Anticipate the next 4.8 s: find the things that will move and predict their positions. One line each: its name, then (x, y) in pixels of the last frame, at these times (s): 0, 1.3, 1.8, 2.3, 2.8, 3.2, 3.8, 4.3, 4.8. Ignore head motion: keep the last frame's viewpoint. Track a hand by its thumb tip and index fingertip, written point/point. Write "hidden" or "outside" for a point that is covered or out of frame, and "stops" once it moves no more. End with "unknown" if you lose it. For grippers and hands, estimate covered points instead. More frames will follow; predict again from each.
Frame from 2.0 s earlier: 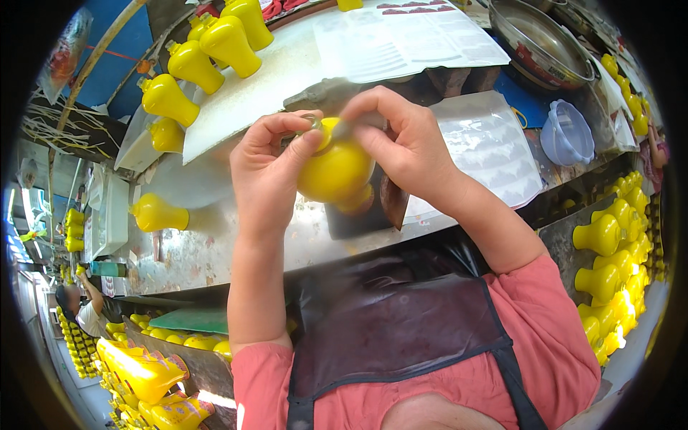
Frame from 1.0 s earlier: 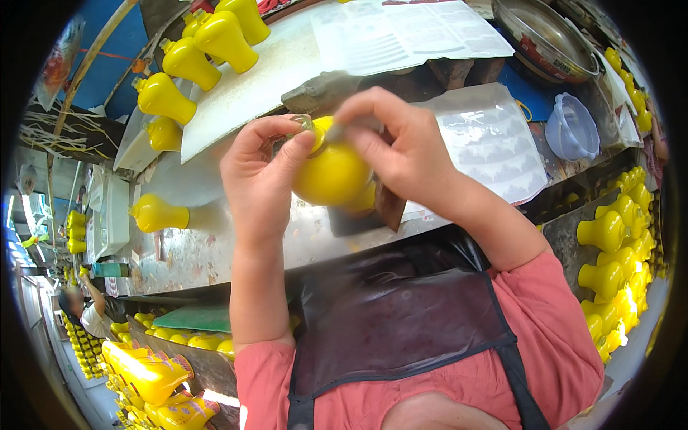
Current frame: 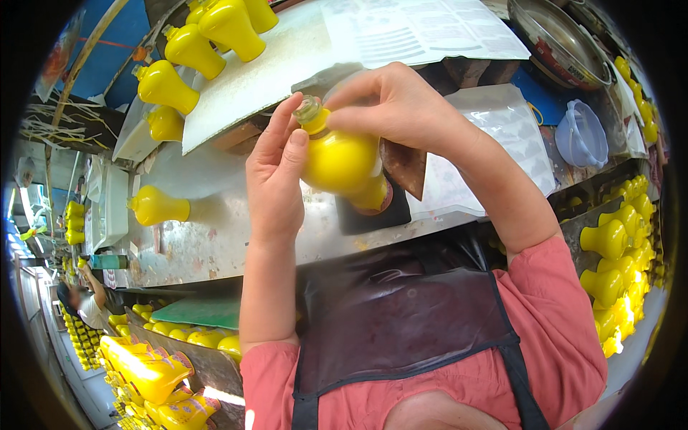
yellow vase-shaped bottle: (342, 161) (341, 171) (347, 170) stops
brown scraper tool with grey tip: (400, 161) (375, 144) (412, 194) (386, 155) (373, 152) (377, 151) (411, 194) (407, 201) (411, 174)
left hand: (310, 133)/(297, 95) (326, 126)/(313, 117) (327, 130)/(316, 114) (328, 131)/(319, 117) (321, 130)/(313, 117) (322, 132)/(311, 119) (322, 129)/(321, 115) (315, 134)/(318, 110) (331, 150)/(315, 104)
right hand: (337, 123)/(334, 113) (364, 163)/(347, 151) (375, 150)/(359, 136) (378, 179)/(362, 168) (373, 180)/(348, 171) (377, 173)/(354, 165) (375, 144)/(360, 136) (368, 156)/(352, 151) (370, 112)/(351, 103)

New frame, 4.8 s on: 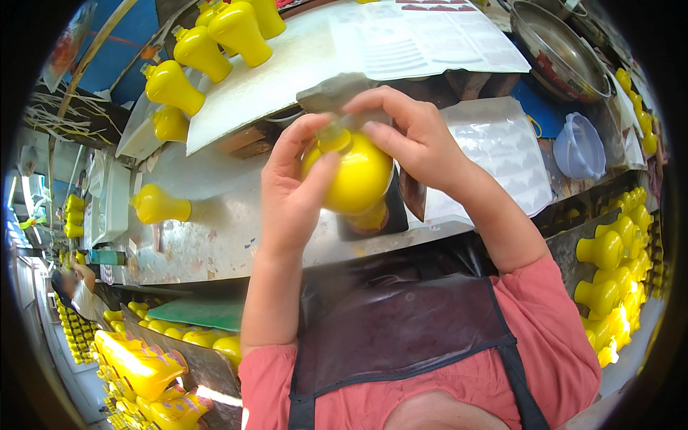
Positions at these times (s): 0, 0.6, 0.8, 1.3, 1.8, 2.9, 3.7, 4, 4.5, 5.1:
yellow vase-shaped bottle: (353, 176) (362, 178) (371, 176) (378, 176) (375, 192) (365, 180) (381, 183) (377, 185) (288, 253) outside
brown scraper tool with grey tip: (410, 183) (408, 194) (424, 171) (413, 145) hidden (433, 168) (427, 181) (427, 183) (440, 185) (340, 135)
left hand: (333, 157)/(319, 113) (325, 155)/(317, 114) (339, 166)/(319, 119) (354, 166)/(308, 113) (361, 163)/(313, 109) (348, 171)/(336, 132) (377, 128)/(356, 120) (369, 149)/(345, 153) (228, 301)/(229, 306) outside
right hand: (372, 122)/(354, 112) (383, 144)/(368, 137) (374, 115)/(354, 106) (309, 125)/(299, 124) (357, 164)/(335, 153) (411, 147)/(395, 131) (414, 152)/(400, 145) (413, 154)/(400, 149) (413, 137)/(400, 138) (300, 89)/(295, 125)

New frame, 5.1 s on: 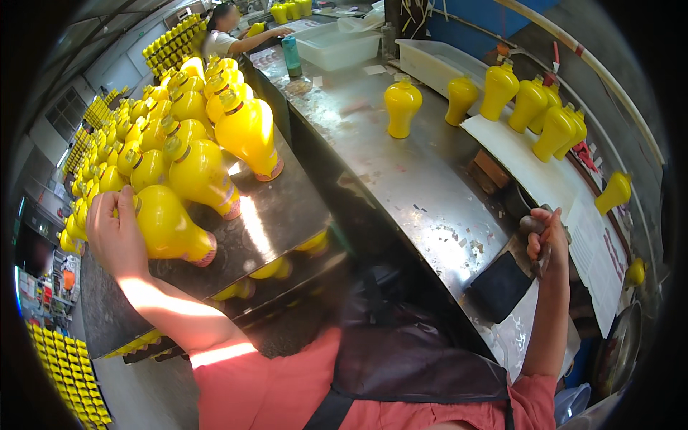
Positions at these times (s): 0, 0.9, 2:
yellow vase-shaped bottle: (167, 228) (161, 212) (173, 212)
brown scraper tool with grey tip: (540, 245) (529, 273) (522, 321)
left hand: (125, 188)/(120, 206) (129, 179)/(121, 187) (395, 88)/(382, 68)
right hand: (558, 206)/(534, 212) (537, 234)/(517, 242) (540, 285)/(515, 295)

